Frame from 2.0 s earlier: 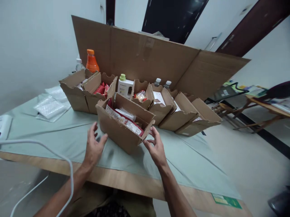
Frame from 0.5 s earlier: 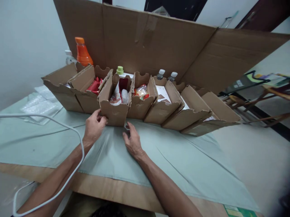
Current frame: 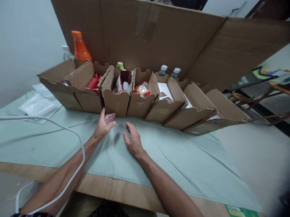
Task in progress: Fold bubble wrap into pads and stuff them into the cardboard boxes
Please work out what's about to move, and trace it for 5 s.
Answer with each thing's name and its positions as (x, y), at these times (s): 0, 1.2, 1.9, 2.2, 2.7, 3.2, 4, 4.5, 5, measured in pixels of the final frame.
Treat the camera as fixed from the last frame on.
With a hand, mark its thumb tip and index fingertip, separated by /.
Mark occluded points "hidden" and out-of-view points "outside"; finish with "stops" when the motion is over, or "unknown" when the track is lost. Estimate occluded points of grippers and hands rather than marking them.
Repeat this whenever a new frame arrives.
cardboard box with red snack bag: (89, 89) (77, 135) (126, 125) (128, 118) stops
long bubble wrap strip: (37, 105) (37, 105) (37, 105) (37, 105) (37, 105) (16, 108) (91, 164) (97, 171) (119, 164)
left hand: (116, 121)/(104, 107) (60, 140)/(46, 130) (103, 140)/(97, 123) (96, 139)/(93, 124) (77, 149)/(81, 140) (51, 147)/(60, 134) (84, 158)/(96, 147) (68, 153)/(66, 142) unknown
right hand: (125, 133)/(123, 122) (111, 152)/(106, 150) (142, 146)/(144, 134) (150, 149)/(149, 145) (57, 121)/(51, 122) (38, 112)/(37, 113) (118, 181)/(106, 175) (153, 198)/(141, 195) (172, 171)/(164, 162)

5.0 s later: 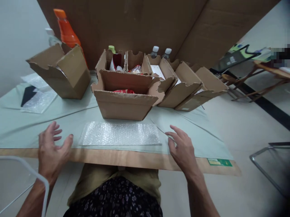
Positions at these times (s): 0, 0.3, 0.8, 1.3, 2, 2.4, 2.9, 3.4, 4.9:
long bubble wrap strip: (120, 134) (120, 134) (120, 134) (117, 143) (89, 152) (86, 129) (83, 132) (84, 134) (152, 60)
right hand: (167, 138)/(160, 132) (117, 139)/(114, 130) (160, 133)/(158, 127) (143, 148)/(142, 139) (106, 165)/(102, 155) (105, 149)/(96, 141) (100, 140)/(95, 135) (95, 140)/(91, 136) (160, 75)/(160, 66)

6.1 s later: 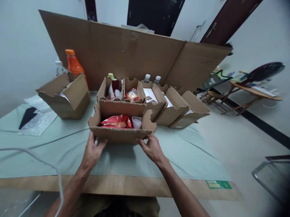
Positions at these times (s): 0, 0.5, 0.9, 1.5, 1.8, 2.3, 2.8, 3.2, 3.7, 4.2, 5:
cardboard box with red snack bag: (121, 125) (131, 126) (72, 138) (64, 128) (76, 120) (88, 97) stops
cardboard box with white-and-purple cartons: (67, 96) (67, 96) (67, 96) (67, 96) (67, 96) (67, 96) (67, 96) (67, 96) (62, 95) (43, 134) (121, 125)
left hand: (107, 139)/(101, 128) (104, 142)/(95, 128) (62, 163)/(46, 153) (76, 161)/(53, 150) (86, 154)/(69, 140) (100, 119)/(89, 108) (81, 145)/(80, 137) (76, 150)/(77, 144) (73, 148)/(75, 141) (16, 163)/outside (102, 135)/(100, 126)
right hand: (138, 138)/(138, 136) (143, 142)/(145, 141) (103, 140)/(105, 129) (89, 117)/(91, 106) (99, 122)/(99, 117) (102, 121)/(102, 118) (101, 121)/(99, 117) (102, 122)/(100, 120) (63, 100)/(61, 95) (79, 141)/(72, 142) (139, 138)/(139, 128)

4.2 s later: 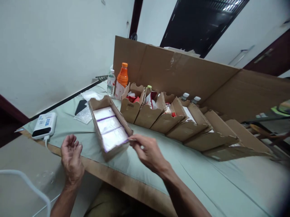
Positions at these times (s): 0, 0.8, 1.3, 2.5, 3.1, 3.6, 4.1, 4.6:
cardboard box with white-and-purple cartons: (109, 128) (163, 138) (165, 132) stops
short bubble wrap sheet: (91, 95) (91, 95) (91, 95) (91, 96) (125, 154) (157, 180) (160, 172) (160, 172)
left hand: (81, 143)/(70, 135) (142, 141)/(138, 132) (115, 147)/(117, 141) (114, 150)/(118, 144) (109, 143)/(113, 142) (143, 176)/(143, 174) (139, 163)/(135, 146) (148, 178)/(148, 162)
right hand: (132, 142)/(126, 141) (177, 156)/(175, 146) (144, 160)/(139, 159) (95, 104)/(93, 106) (147, 158)/(142, 155) (170, 181)/(163, 170) (183, 181)/(190, 169) (159, 182)/(162, 166)

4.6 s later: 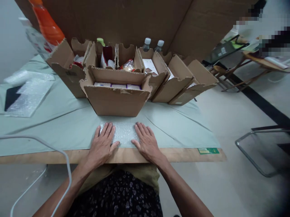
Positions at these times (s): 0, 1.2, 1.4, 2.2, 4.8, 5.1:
cardboard box with white-and-purple cartons: (116, 93) (116, 93) (116, 93) (116, 93) (50, 72) (50, 76)
short bubble wrap sheet: (121, 132) (114, 70) (117, 80) (119, 85) (49, 62) (49, 62)
left hand: (118, 141)/(117, 128) (70, 79)/(82, 76) (99, 77)/(95, 85) (107, 89)/(106, 83) (69, 93)/(44, 85) (71, 104)/(67, 96)
right hand: (130, 139)/(132, 126) (160, 77)/(165, 60) (143, 78)/(140, 77) (133, 75)/(145, 89) (76, 117)/(72, 116) (74, 121)/(74, 120)

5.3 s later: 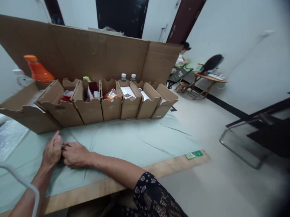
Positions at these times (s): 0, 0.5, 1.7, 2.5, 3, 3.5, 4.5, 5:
creased bubble wrap strip: hidden hidden (178, 90) (120, 146) (119, 148) (117, 147) (119, 162) (120, 164)
left hand: (59, 135)/(61, 131) (105, 161)/(106, 151) unknown
right hand: (59, 161)/(60, 155) outside (185, 90)/(185, 92) (149, 102)/(149, 105) (147, 102)/(147, 104) unknown

